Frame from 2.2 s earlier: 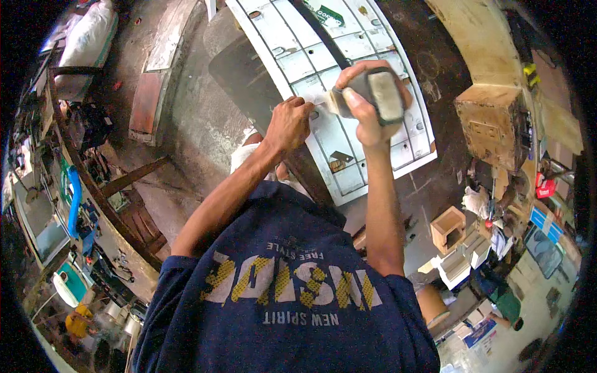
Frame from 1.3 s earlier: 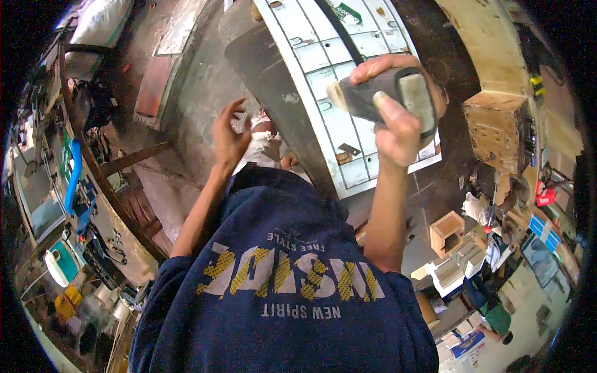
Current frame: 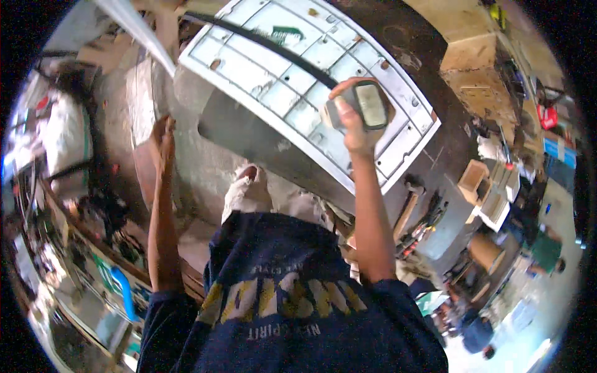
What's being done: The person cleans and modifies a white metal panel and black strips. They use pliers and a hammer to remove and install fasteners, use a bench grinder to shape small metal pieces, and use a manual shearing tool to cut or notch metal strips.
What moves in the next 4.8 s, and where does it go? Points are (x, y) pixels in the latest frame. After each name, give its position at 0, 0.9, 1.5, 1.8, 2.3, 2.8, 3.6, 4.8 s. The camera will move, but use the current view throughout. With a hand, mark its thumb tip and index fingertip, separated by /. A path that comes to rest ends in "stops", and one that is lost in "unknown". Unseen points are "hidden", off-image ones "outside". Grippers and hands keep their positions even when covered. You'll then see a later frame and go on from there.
wooden block wrapped in black: (359, 107) (408, 140) stops
yellow and black cutting pliers: hidden (429, 203) (429, 203) (429, 203) (429, 203) (442, 210) (326, 84) (337, 85)
left hand: (169, 120)/(166, 116) (160, 191)/(163, 187) (134, 212)/(141, 207) (138, 202)/(146, 198) (169, 179)/(174, 176) (185, 201)/(189, 195) (180, 185)/(160, 169) (173, 183)/(157, 170)
right hand: (339, 103)/(349, 88) (428, 148)/(428, 160) (346, 132)/(357, 116) (347, 142)/(352, 124) (418, 220)/(429, 225) (437, 211)/(447, 207) (361, 59)/(332, 26) (356, 58)/(337, 40)

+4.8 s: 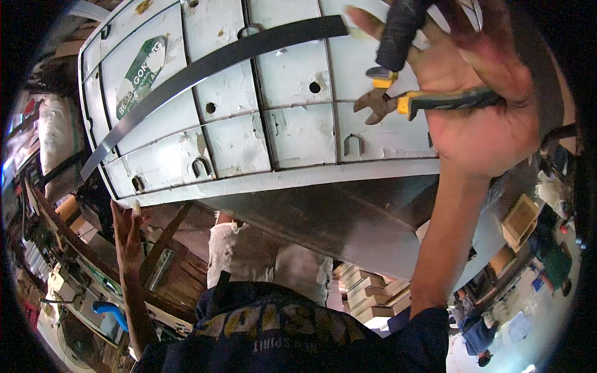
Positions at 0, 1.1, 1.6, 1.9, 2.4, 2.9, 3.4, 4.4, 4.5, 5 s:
long black metal strip: (187, 77) (187, 77) (187, 77) (187, 77) (187, 77) (187, 77) (245, 112) (180, 288) (169, 315) (120, 304)
yellow and black cutting pliers: (406, 84) (352, 87) (427, 245) (430, 223) stops
wooden-handled hammer: (459, 257) (459, 257) (459, 257) (447, 255) (380, 272) (362, 232) (369, 242) (435, 257) stops
left hand: (134, 212)/(117, 192) (137, 208)/(122, 187) (133, 217)/(127, 204) (197, 272)/(184, 247) (234, 146)/(235, 70) (299, 158)/(358, 44) (323, 113)/(354, 9) unknown
right hand: (482, 17)/outside outside (430, 220)/(443, 217) (439, 255)/(448, 255) (384, 269)/(375, 258) (375, 237)/(357, 232) (376, 237)/(365, 220) unknown

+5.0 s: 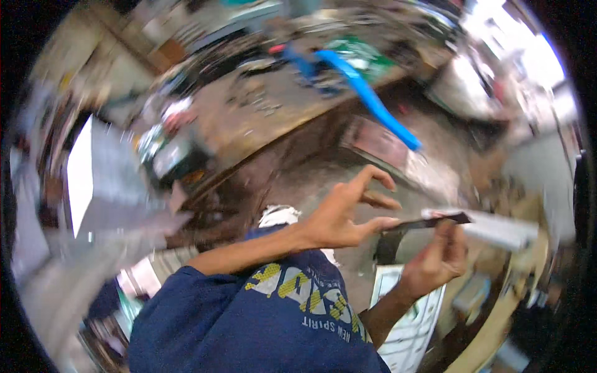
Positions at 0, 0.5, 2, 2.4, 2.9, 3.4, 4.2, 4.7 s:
white ribbed panel: (409, 317) (409, 317) (409, 317) (409, 317) (409, 317) (409, 317) (398, 327) (391, 341)
long black metal strip: (406, 227) (252, 147) (283, 173) (228, 124) (336, 200) (400, 204) (430, 241) (440, 294)
left hand: (386, 222)/(384, 190) (233, 188)/(227, 183) (184, 166)/(200, 178) (244, 187)/(245, 157) (361, 204)/(350, 207) (427, 217)/(421, 212) (446, 291)/(445, 285) (441, 304)/(441, 302)
right hand: (444, 220)/(439, 219) (236, 146)/(240, 140) (221, 153)/(221, 150) (228, 129)/(221, 115) (383, 294)/(398, 299) (328, 365)/outside (342, 366)/outside (351, 367)/(352, 371)

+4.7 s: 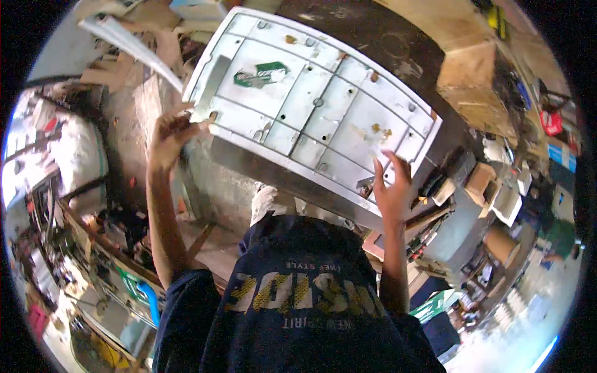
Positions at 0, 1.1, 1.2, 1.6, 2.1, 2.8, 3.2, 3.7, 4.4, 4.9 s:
long black metal strip: (198, 117) (251, 188) (251, 185) (247, 195) (245, 201) (185, 181) (203, 137) (208, 123) stops
small flat metal blade: (366, 183) (361, 188) (359, 189) (341, 173) (324, 186) (254, 141) (223, 122) (215, 111) stops
left hand: (201, 119)/(203, 111) (259, 185)/(254, 182) (258, 182)/(255, 179) (246, 182)/(246, 179) (247, 177)/(247, 176) (200, 142)/(201, 132) stops
right hand: (378, 163)/(386, 152) (375, 180)/(367, 177) (375, 180)/(367, 178) (354, 171)/(350, 165) (334, 184)/(332, 180) (274, 143)/(273, 137) (246, 124)/(244, 119) (223, 107)/(230, 106) stops

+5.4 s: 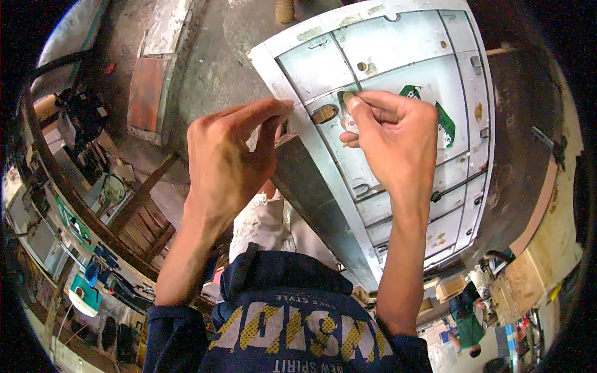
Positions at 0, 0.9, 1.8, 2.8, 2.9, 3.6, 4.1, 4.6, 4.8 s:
long black metal strip: (303, 104) (301, 107) (273, 142) (267, 137) (265, 139) (249, 144) (15, 207) (18, 211) (50, 260)
small flat metal blade: (347, 108) (351, 109) (413, 134) (323, 118) (318, 113) (374, 166) hidden hidden hidden
left hand: (268, 119)/(284, 106) (271, 126)/(287, 111) (289, 146)/(277, 135) (297, 128)/(284, 125) (295, 128)/(283, 124) (301, 118)/(286, 116) unknown
right hand: (353, 102)/(352, 105) (358, 105)/(353, 100) (421, 121)/(415, 114) (338, 138)/(336, 116) (328, 131)/(327, 113) (379, 181)/(383, 167) unknown

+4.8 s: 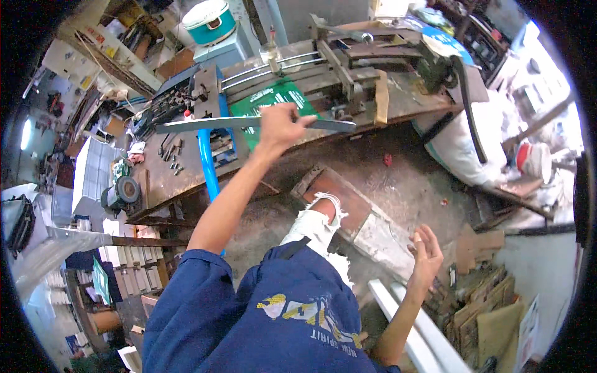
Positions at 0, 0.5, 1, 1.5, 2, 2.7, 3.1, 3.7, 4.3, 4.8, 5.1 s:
long black metal strip: (254, 122) (269, 108) (274, 104) (272, 100) (276, 103) (273, 109) (272, 114) (257, 94) (382, 83) (464, 65) (385, 40)
steel shear lever: (336, 65) (336, 65) (325, 28) (329, 58) (332, 68) (329, 39) stops
flat wooden stick: (382, 98) (382, 98) (382, 98) (382, 98) (382, 98) (385, 104) (345, 110) (358, 124) (383, 103) stops
left hand: (315, 119)/(295, 121) (300, 95)/(287, 102) (307, 103)/(299, 101) (312, 101)/(302, 102) (314, 96)/(302, 99) (291, 98)/(280, 110) (291, 107)/(278, 119) (273, 87)/(260, 98) (368, 88)/(354, 91) (462, 59)/(450, 59) (395, 37)/(383, 42)
right hand: (421, 234)/(425, 225) (389, 99)/(386, 107) (326, 15)/(341, 25) (348, 80)/(356, 84) (351, 110)/(356, 113) (382, 121)/(392, 126) (360, 131)/(377, 131) (366, 143)/(378, 137) (446, 88)/(436, 99) (533, 127)/(523, 123) (485, 129)/(482, 133)

